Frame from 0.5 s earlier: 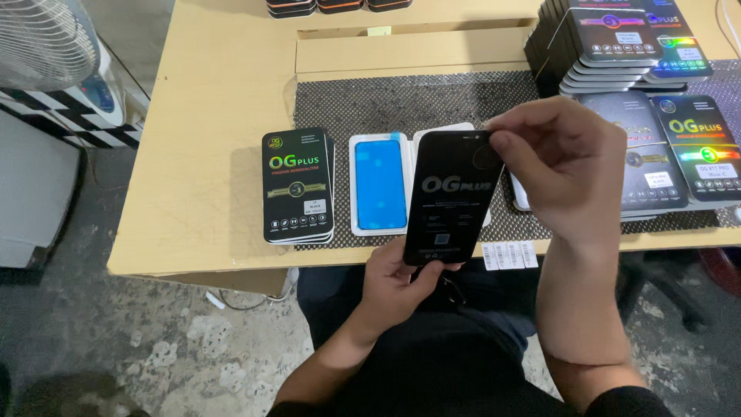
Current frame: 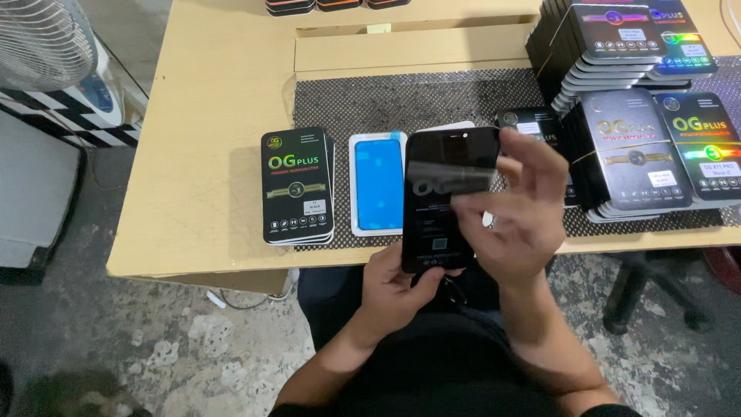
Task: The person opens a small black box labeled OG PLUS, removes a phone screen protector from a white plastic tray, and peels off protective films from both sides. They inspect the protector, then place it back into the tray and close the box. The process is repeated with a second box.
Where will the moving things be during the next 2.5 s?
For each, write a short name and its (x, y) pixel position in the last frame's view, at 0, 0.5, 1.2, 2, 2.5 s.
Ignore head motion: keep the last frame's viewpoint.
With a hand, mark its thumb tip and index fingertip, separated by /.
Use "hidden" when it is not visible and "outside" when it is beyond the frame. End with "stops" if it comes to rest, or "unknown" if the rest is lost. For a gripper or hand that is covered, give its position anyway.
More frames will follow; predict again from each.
black phone screen panel: (449, 199) (440, 193) (440, 204) (428, 196) (425, 191)
clear OG PLUS protective film: (448, 208) (440, 254) (444, 302) (472, 299) (482, 296)
left hand: (445, 270)/(449, 254) (437, 265)/(435, 245) (428, 270)/(421, 265) (422, 273)/(420, 257) (420, 268)/(414, 267)
right hand: (462, 198)/(465, 203) (451, 297)/(451, 297) (476, 346)/(474, 344) (529, 320)/(527, 321) (551, 305)/(549, 307)

